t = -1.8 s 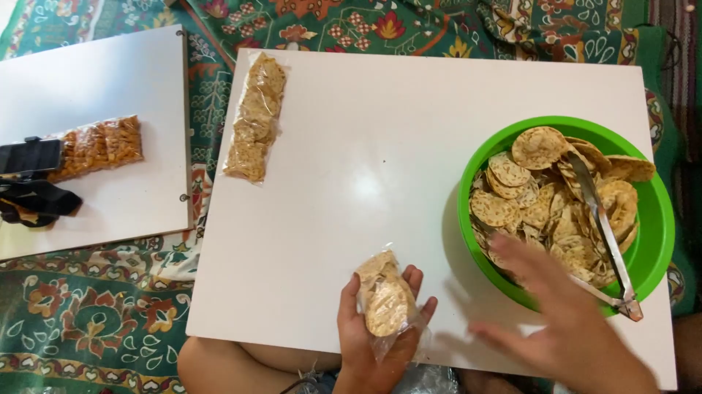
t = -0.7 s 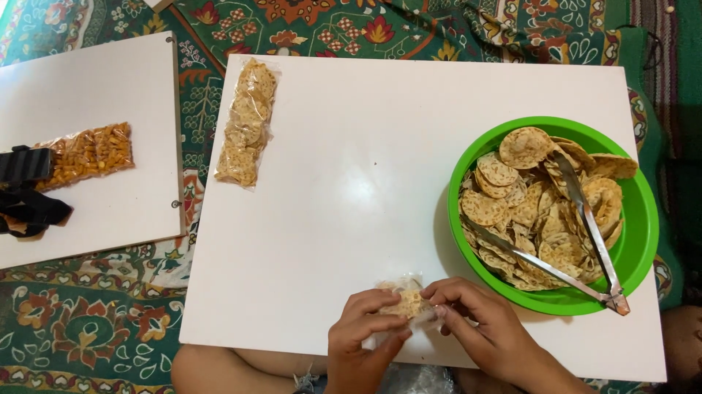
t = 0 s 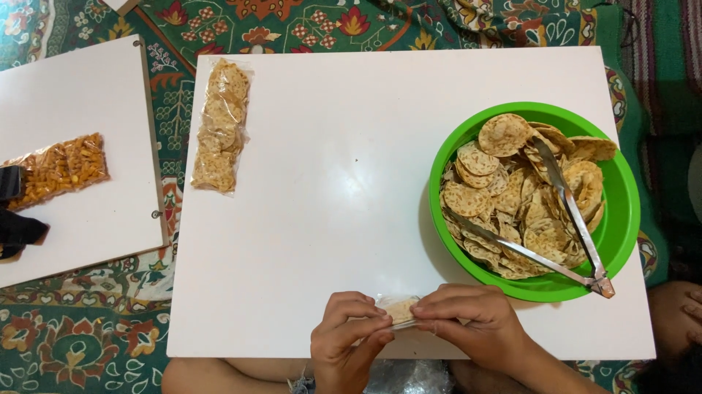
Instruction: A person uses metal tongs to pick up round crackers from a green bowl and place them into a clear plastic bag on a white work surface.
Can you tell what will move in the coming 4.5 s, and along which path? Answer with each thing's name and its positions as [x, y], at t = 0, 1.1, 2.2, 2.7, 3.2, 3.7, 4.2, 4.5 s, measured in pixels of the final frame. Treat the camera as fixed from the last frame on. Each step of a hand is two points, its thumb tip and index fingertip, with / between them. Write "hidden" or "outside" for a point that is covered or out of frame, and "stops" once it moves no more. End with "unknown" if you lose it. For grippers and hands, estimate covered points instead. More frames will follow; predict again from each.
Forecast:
filled clear bag of crackers: [400, 312] [401, 319] [405, 292] [398, 306] [390, 314] [402, 300] [399, 296] [339, 276]
left hand: [393, 331]/[392, 325] [397, 336]/[391, 333] [397, 307]/[398, 306] [400, 338]/[388, 312] [361, 303]/[359, 333] [391, 319]/[381, 287] [404, 314]/[397, 284] [319, 263]/[308, 240]
right hand: [422, 331]/[414, 317] [429, 337]/[420, 326] [429, 307]/[423, 296] [430, 316]/[424, 310] [433, 342]/[441, 323] [420, 331]/[414, 304] [415, 319]/[414, 285] [409, 325]/[408, 281]

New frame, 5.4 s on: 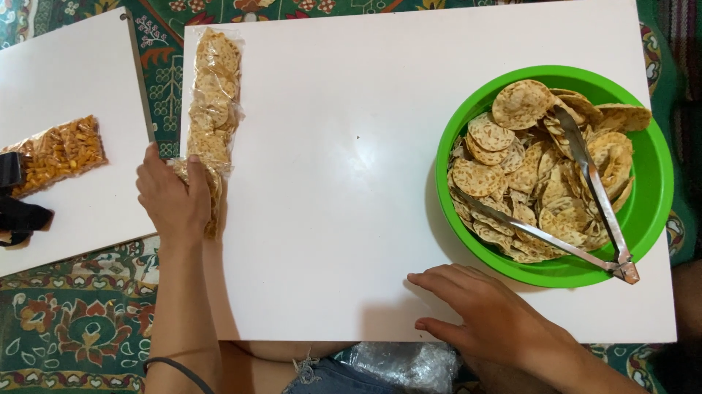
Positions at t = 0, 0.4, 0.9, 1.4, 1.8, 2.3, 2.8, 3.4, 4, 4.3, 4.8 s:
filled clear bag of crackers: [206, 197] [209, 182] [190, 211] stops
clear plastic bag: hidden hidden hidden hidden hidden hidden hidden [447, 331] [435, 325] [431, 316] [383, 308]
left hand: [191, 160]/[155, 146] [237, 161]/[179, 134] [348, 283]/[335, 279] [417, 368]/[420, 344] [411, 357]/[410, 342] [421, 361]/[420, 346] outside/[446, 374] [419, 373]/[412, 319] [423, 321]/[423, 314] [395, 297]/[393, 292] [305, 280]/[317, 261]
right hand: [422, 327]/[410, 281] [421, 327]/[409, 282] [423, 333]/[409, 290] [429, 343]/[415, 297] [429, 345]/[415, 300] [433, 344]/[418, 300] [464, 393]/[414, 319] [468, 305]/[473, 250] [456, 340]/[455, 292] [473, 302]/[480, 272] [442, 373]/[427, 265]

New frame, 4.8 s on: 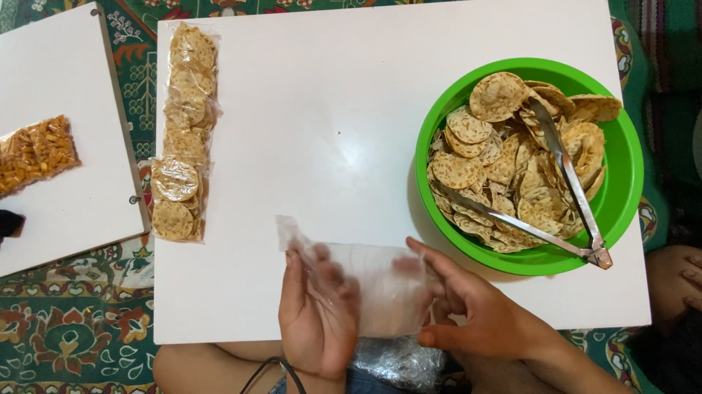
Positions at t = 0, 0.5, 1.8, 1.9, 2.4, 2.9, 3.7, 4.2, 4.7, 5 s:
clear plastic bag: [362, 285] [375, 243] [384, 243] [388, 241] [415, 288] [444, 260] [446, 262] [362, 226] [377, 213] [386, 218]
left hand: [287, 261]/[298, 241] [354, 280]/[336, 273] [411, 281]/[401, 287] [402, 282]/[394, 285] [393, 352]/[368, 345] [377, 327]/[365, 325] [400, 343]/[390, 339] [366, 287]/[348, 310] [407, 278]/[391, 303] [412, 281]/[395, 304]
right hand: [418, 342]/[406, 245] [426, 280]/[417, 267] [425, 283]/[436, 285] [422, 303]/[429, 293] [443, 271]/[415, 275] [484, 259]/[474, 257] [486, 252]/[478, 242] [451, 280]/[486, 200] [430, 282]/[449, 275] [432, 273]/[443, 253]

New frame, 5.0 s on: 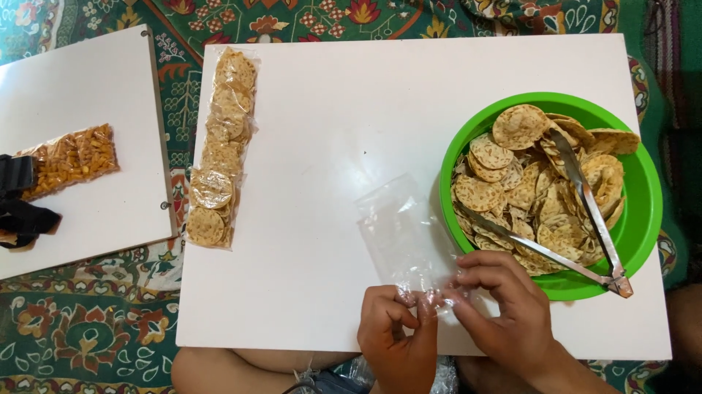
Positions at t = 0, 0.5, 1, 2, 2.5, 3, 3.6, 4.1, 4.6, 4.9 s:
clear plastic bag: [406, 241] [435, 239] [402, 289] [424, 270] [413, 261] [408, 242] [412, 263] [409, 258] [416, 263] [406, 285]
left hand: [429, 304]/[413, 325] [449, 317]/[434, 330] [400, 321]/[391, 236] [445, 347]/[406, 309] [441, 299]/[425, 312] [445, 306]/[436, 302] [442, 315]/[425, 323] [425, 323]/[430, 317] [412, 330]/[376, 270] [367, 291]/[419, 265]
right hand: [448, 298]/[460, 278] [490, 287]/[497, 283] [448, 300]/[469, 304] [463, 281]/[476, 284] [445, 301]/[455, 298] [452, 300]/[452, 290] [453, 300]/[462, 296] [439, 296]/[447, 289] [462, 303]/[453, 291] [453, 327]/[443, 314]

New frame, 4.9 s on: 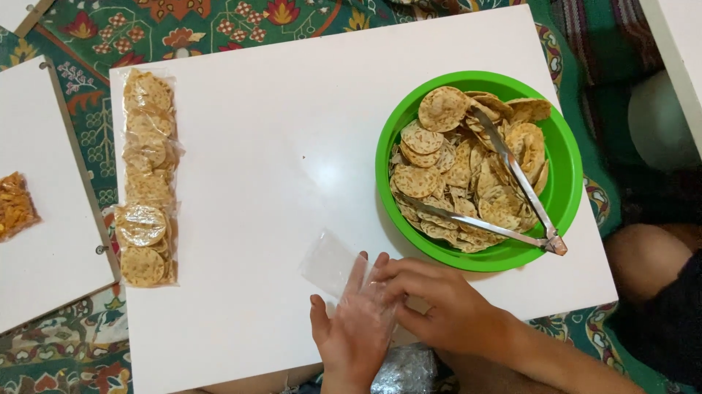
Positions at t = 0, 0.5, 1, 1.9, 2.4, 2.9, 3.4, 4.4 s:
clear plastic bag: [351, 279] [337, 298] [332, 300] [322, 298] [321, 299] [318, 298] [318, 300] [314, 276]
metal tongs: [508, 204] [508, 204] [508, 204] [498, 192] [509, 207] [495, 188] [489, 186] [441, 310]
round speckled cracker: hidden hidden hidden [428, 156] [428, 156] [428, 156] [424, 156] [362, 306]
left hand: [313, 294]/[367, 255] [293, 296]/[319, 241] [313, 292]/[333, 255] [301, 297]/[324, 262] [301, 298]/[321, 263] [298, 297]/[318, 264] [298, 299]/[318, 264] [299, 268]/[314, 235]
right hand: [400, 312]/[387, 302] [400, 309]/[396, 301] [395, 307]/[392, 299] [484, 239]/[543, 175] [538, 235]/[537, 204] [535, 218]/[525, 189] [524, 213]/[517, 190] [494, 314]/[485, 292]

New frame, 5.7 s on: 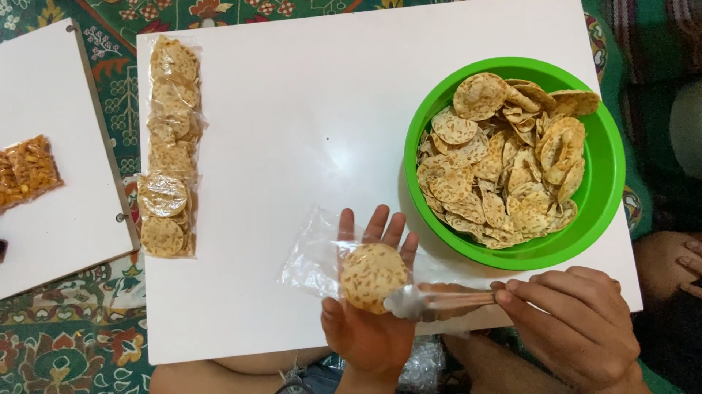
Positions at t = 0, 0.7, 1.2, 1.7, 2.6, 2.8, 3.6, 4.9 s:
clear plastic bag: [356, 268] [366, 267] [337, 271] [347, 261] [345, 285] [348, 287] [352, 286] [354, 287]
metal tongs: [455, 300] [458, 287] [497, 285] [499, 286] [577, 204] [571, 182] [544, 187] [548, 205]
round speckled cracker: [373, 278] [326, 259] [288, 264] [304, 249] [307, 269] [308, 270] stops
clump of round crackers: hidden hidden hidden hidden [522, 164] [522, 164] [492, 160] [505, 173]
left hand: [333, 297]/[347, 207] [341, 249]/[354, 217] [306, 255]/[307, 220] [268, 256]/[277, 217] [272, 267]/[285, 235] [276, 268]/[288, 237] [281, 268]/[292, 232] [286, 270]/[295, 235]
right hand: [505, 307]/[501, 291] [509, 293]/[509, 280] [501, 313]/[513, 267] [507, 316]/[506, 283] [578, 246]/[631, 200] [591, 222]/[615, 182] [594, 217]/[590, 188] [607, 229]/[594, 206]

